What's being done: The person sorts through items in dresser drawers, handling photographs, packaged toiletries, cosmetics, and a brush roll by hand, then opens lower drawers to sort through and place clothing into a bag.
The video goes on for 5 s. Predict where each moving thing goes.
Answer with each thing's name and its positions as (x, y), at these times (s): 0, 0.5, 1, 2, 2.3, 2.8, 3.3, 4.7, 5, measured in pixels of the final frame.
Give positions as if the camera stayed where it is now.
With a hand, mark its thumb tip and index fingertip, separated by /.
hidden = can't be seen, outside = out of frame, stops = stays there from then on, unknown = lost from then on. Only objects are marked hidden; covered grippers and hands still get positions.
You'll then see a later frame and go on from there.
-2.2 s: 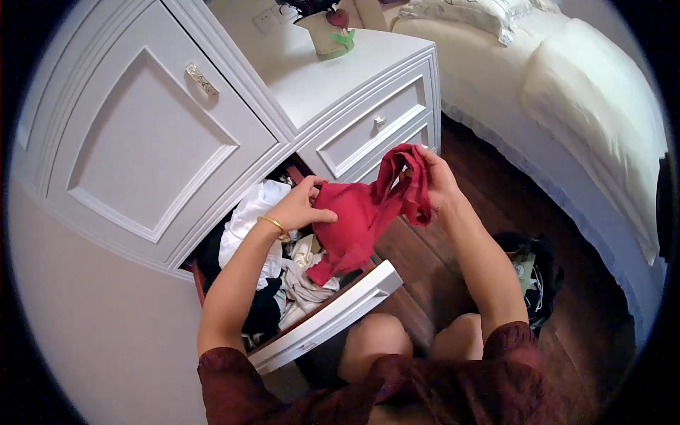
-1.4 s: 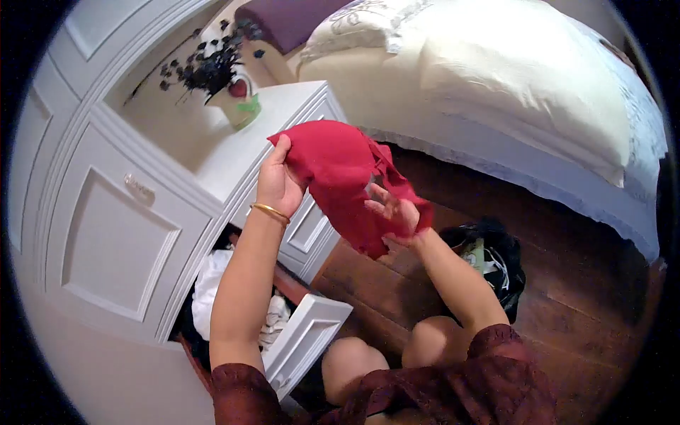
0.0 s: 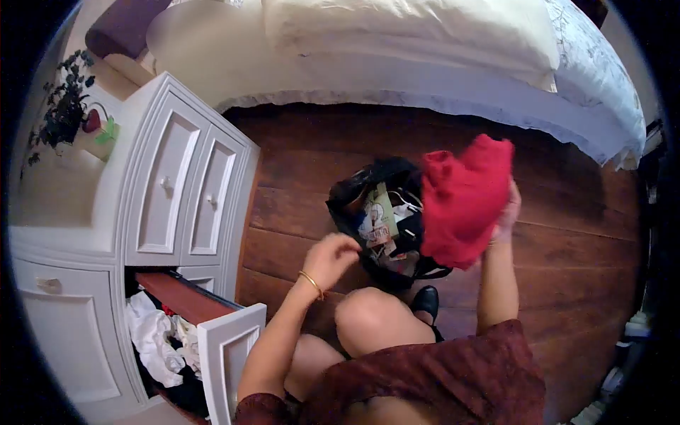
dark red bra: (465, 202) (391, 218) (370, 218) (336, 256) stops
black plastic bag: (382, 221) (387, 225) (385, 221) (306, 270) stops
white-fronted wooden drawer: (228, 356) (228, 356) (228, 356) (228, 356) (242, 401) (237, 403) (236, 405) (232, 398) (231, 398)
white garment: (152, 338) (152, 338) (152, 338) (159, 347) (169, 367) (146, 362) (146, 362) (154, 383) (113, 379)
crumpled cream garment: (188, 342) (188, 342) (188, 342) (188, 342) (188, 342) (198, 357) (211, 378) (195, 376) (195, 376)
bright red underwear: (167, 309) (167, 309) (167, 309) (167, 309) (167, 309) (167, 309) (167, 309) (144, 361) (175, 356)
left hand: (355, 258)/(356, 248) (340, 192)/(337, 162) (341, 188)/(341, 153) (170, 330)/(164, 312) (173, 358)/(162, 337) (188, 351)/(171, 326) (221, 402)/(219, 388) (154, 371)/(146, 362) (166, 362)/(166, 361)
right hand: (507, 173)/(479, 156) (406, 212)/(406, 198) (376, 238)/(370, 209) (172, 349)/(160, 343) (196, 377)/(203, 365) (193, 377)/(197, 364) (197, 374)/(203, 362) stops

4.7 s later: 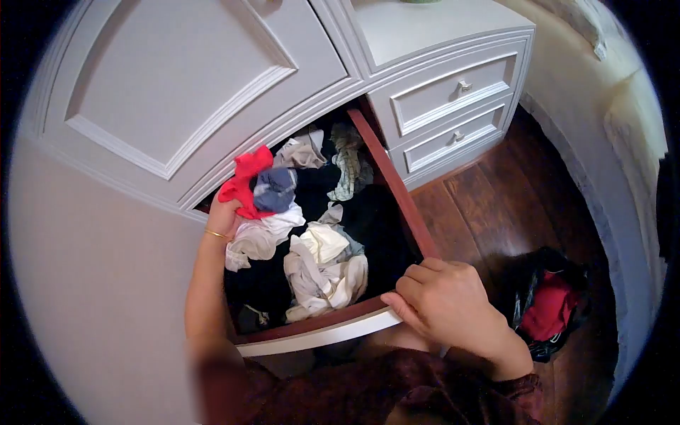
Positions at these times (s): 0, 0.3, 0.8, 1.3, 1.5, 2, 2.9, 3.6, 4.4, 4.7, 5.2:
white-fronted wooden drawer: (340, 329) (341, 330) (343, 329) (348, 331) (351, 330) (342, 327) (362, 312) stops
white garment: (260, 234) (245, 201) stops
bright red underwear: (244, 183) (315, 227) (313, 206) stops
light blue striped underwear: hidden hidden hidden hidden hidden (242, 165) (546, 86) (601, 247) (597, 284) hidden hidden
pale green plaid underwear: (346, 168) (346, 168) (346, 168) (352, 168) (350, 163) (370, 194) (370, 194) (359, 202) (466, 193) (554, 123) hidden
left hand: (243, 202)/(245, 184) (293, 219)/(292, 217) (338, 206)/(345, 175) (342, 172)/(344, 147) (352, 171)/(347, 152) (214, 102)/(238, 112) outside (348, 194)/(353, 171) (444, 77)/(452, 64) (449, 148)/(427, 125) (518, 183)/(544, 135)
right hand: (390, 299)/(415, 299) (390, 299)/(415, 299) (392, 300)/(414, 299) (391, 300)/(414, 299) (391, 299)/(414, 297) (391, 299)/(413, 297) (535, 82)/(511, 82) (516, 123)/(513, 103) (495, 124)/(489, 115) (585, 88)/(574, 79) unknown

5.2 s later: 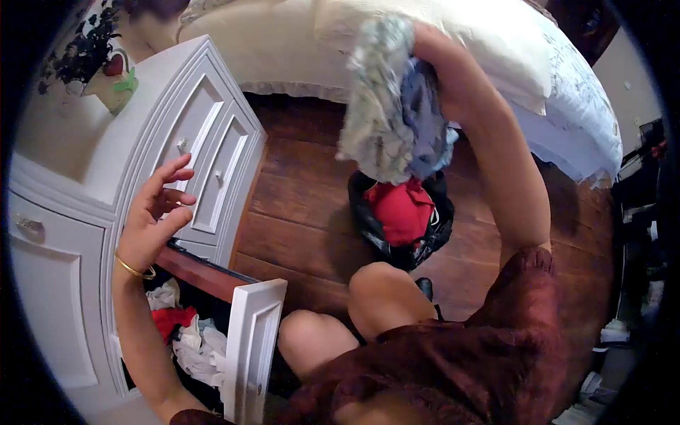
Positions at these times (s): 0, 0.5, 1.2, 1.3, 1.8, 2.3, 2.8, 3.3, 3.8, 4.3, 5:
bright red underwear: (172, 320) (172, 320) (172, 320) (172, 320) (172, 320) (172, 320) (172, 320) (172, 320) (183, 297) (77, 280) (108, 335)
light blue striped underwear: (427, 122) (413, 220) (393, 181) (395, 185) (298, 255) stops
pale green plaid underwear: (377, 101) (383, 198) (392, 169) (385, 173) (330, 214) stops
beige bra: (164, 295) (164, 295) (164, 295) (163, 294) (86, 317) (113, 353) (116, 349) (141, 344) (135, 349) stops
black underwear: hidden hidden hidden hidden (95, 288) (83, 303) (93, 303) (107, 236) (128, 233) (161, 218) (103, 283)
left hand: (187, 215)/(185, 158) (162, 249)/(160, 211) (139, 303)/(135, 289) (154, 297)/(148, 281) (58, 296)/(60, 285) unknown
right hand: (395, 40)/(363, 44) (412, 199)/(412, 193) (405, 180)/(395, 165) (408, 179)/(397, 164) (257, 171)/(235, 162) (151, 237)/(135, 223) (127, 306)/(87, 263) (96, 205)/(87, 214) (97, 149)/(98, 174) (120, 180)/(118, 199) (96, 316)/(73, 281)

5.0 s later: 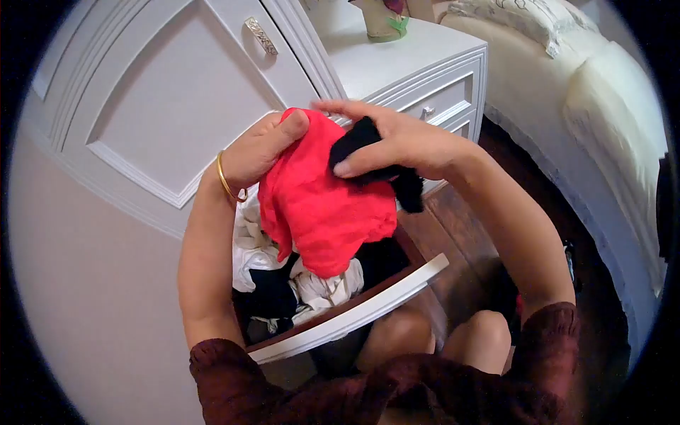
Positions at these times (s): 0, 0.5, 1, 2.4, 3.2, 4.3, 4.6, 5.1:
bright red underwear: (319, 197) (331, 135) (397, 105) (284, 209) (319, 200) stops
black underwear: (374, 157) (423, 84) (457, 156) (404, 200) (409, 266) (542, 172) (583, 221) (559, 283)
slate blue underwear with pale trim: hidden hidden hidden hidden (249, 180) (484, 134) (594, 181) (557, 263)
left hand: (303, 115)/(324, 132) (259, 157)/(253, 137) (377, 227)/(385, 205) (357, 218)/(355, 198) (237, 164)/(240, 140) (379, 137)/(377, 141) (429, 135)/(428, 145) (407, 155)/(411, 152)
right hand: (344, 174)/(315, 124) (423, 91)/(415, 74) (430, 57)/(430, 34) (404, 206)/(374, 181) (414, 278)/(399, 265) (540, 102)/(529, 87) (643, 129)/(619, 113) (576, 262)/(578, 252)

